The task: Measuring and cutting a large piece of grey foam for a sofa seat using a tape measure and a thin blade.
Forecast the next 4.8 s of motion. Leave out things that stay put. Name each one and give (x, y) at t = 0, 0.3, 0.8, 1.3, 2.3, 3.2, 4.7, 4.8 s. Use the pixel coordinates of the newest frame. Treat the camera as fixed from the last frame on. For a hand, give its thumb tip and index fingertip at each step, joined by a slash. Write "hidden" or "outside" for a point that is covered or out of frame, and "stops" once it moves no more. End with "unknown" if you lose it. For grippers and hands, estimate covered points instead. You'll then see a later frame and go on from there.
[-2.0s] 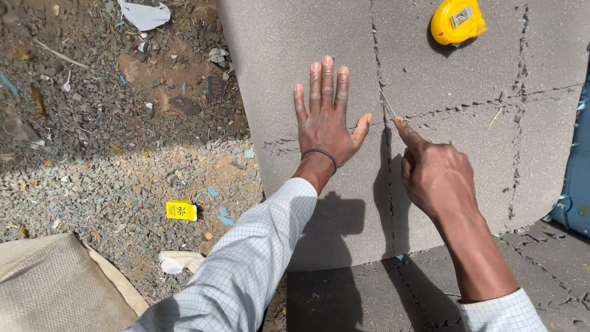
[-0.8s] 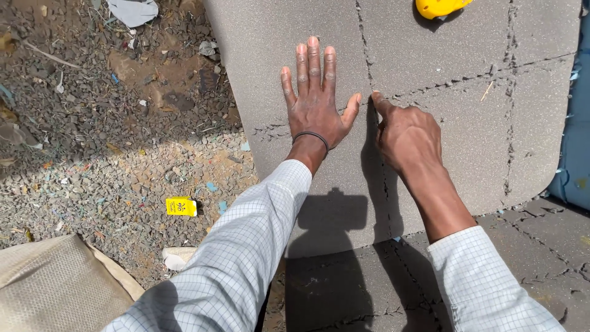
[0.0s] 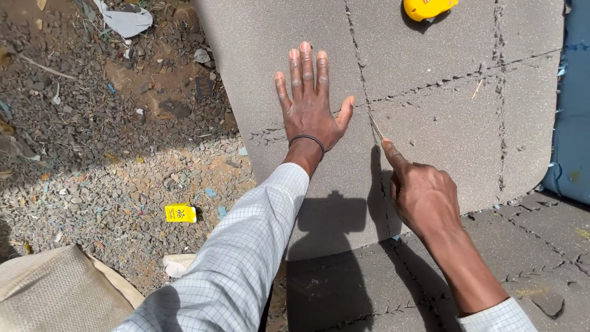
thin metal blade: (378, 130) (372, 120) (375, 138) (377, 150) (377, 155) (379, 176) (387, 207) (384, 209)
left hand: (353, 96)/(320, 53) (352, 95)/(320, 52) (352, 95)/(320, 52) (351, 95)/(320, 51) (352, 94)/(320, 52) (352, 96)/(320, 54) (356, 109)/(327, 71) (368, 151)/(347, 110)
right hand: (394, 166)/(395, 176) (377, 144)/(391, 169) (387, 171)/(391, 169) (380, 159)/(401, 205) (379, 161)/(395, 205) (380, 187)/(399, 226) (396, 230)/(405, 258) (395, 227)/(402, 259)

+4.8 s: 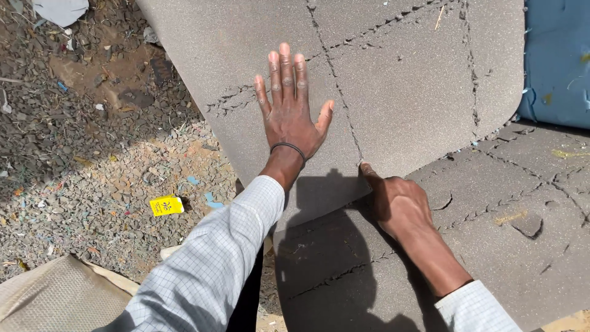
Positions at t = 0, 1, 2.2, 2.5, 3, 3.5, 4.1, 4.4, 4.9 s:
thin metal blade: (361, 161) (368, 175) (373, 185) (376, 190) (376, 192) (374, 190) hidden hidden hidden
left hand: (335, 102)/(306, 60) (355, 154)/(339, 112) stops
right hand: (375, 177)/(386, 207) (389, 210)/(399, 202) (397, 216)/(400, 210) (406, 219)/(405, 221) (403, 232)/(407, 229) (403, 227)/(403, 218) (388, 218)/(386, 205) (399, 223)/(394, 211) (386, 206)/(384, 189)

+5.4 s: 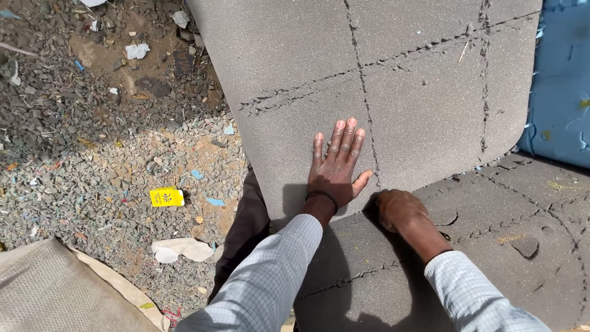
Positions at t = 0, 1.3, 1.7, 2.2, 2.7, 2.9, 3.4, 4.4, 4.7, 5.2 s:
thin metal blade: hidden hidden hidden hidden (398, 233) (428, 265) (435, 278) (453, 307) (460, 323) (459, 326)
left hand: (372, 171)/(363, 130) (373, 170)/(364, 128) (371, 172)/(363, 129) (384, 204)/(371, 158) (441, 313)/(399, 243) (443, 312)/(404, 239) (437, 310)/(402, 238) (448, 326)/(425, 268) stops
right hand: (391, 225)/(385, 210) (400, 224)/(398, 219) (402, 235)/(396, 226) (418, 257)/(407, 243) (432, 265)/(415, 251) (465, 298)/(442, 276) (469, 316)/(449, 295) outside/(465, 319) outside outside

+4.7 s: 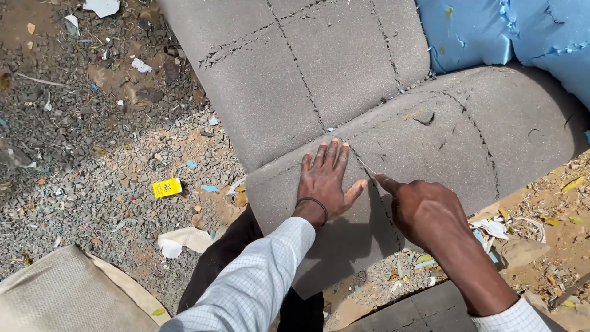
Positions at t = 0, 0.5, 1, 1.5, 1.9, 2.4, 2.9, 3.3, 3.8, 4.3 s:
thin metal blade: (368, 169) (366, 168) (367, 169) (376, 181) (366, 169) (369, 172) (374, 180) (392, 211) (398, 226) (401, 236)
left hand: (366, 183)/(346, 147) (364, 183)/(344, 147) (366, 182)/(342, 147) (365, 175)/(338, 148) (363, 172)/(336, 145) stops
right hand: (413, 201)/(395, 181) (400, 199)/(390, 183) (398, 204)/(388, 189) (408, 212)/(393, 192) (392, 190)/(372, 170) (393, 198)/(374, 175) (391, 208)/(380, 185) (419, 247)/(400, 219) (427, 267)/(412, 237) (428, 275)/(413, 248)

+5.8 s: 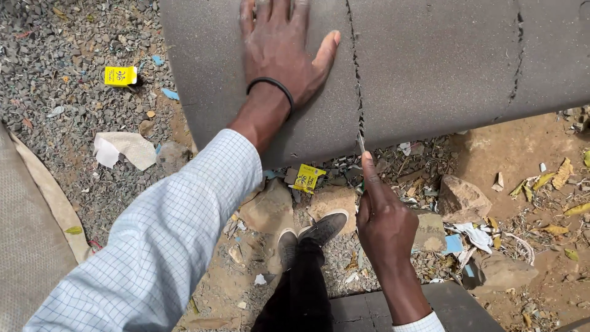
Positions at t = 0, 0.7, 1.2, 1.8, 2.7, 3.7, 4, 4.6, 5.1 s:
thin metal blade: (361, 145) (365, 157) (361, 156) (356, 157) (355, 163) (343, 163) (341, 158) stops
right hand: (370, 190)/(371, 157) (374, 192)/(370, 181) (365, 190)/(360, 179) (361, 180)/(359, 170) (356, 185)/(355, 181) (345, 179)/(345, 176) (341, 173)/(341, 172) (339, 174)/(340, 174) (337, 174)/(338, 175)

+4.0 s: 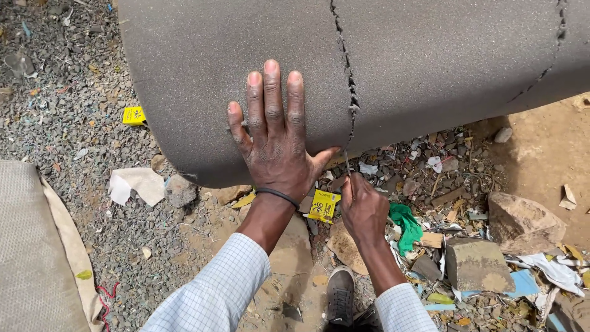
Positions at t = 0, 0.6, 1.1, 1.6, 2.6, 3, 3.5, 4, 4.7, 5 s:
thin metal blade: (348, 163) (346, 167) (347, 168) (344, 171) (503, 155) outside outside outside outside outside
left hand: (336, 152)/(293, 78) (338, 151)/(295, 75) (336, 152)/(297, 78) (335, 152)/(297, 78) (389, 102)/(315, 39) (477, 12)/outside (478, 10)/outside (482, 4)/outside outside outside
right hand: (350, 181)/(350, 181) (349, 185)/(351, 186) (347, 188)/(350, 189) (347, 188)/(350, 191) (522, 222)/(524, 193) outside outside outside outside outside

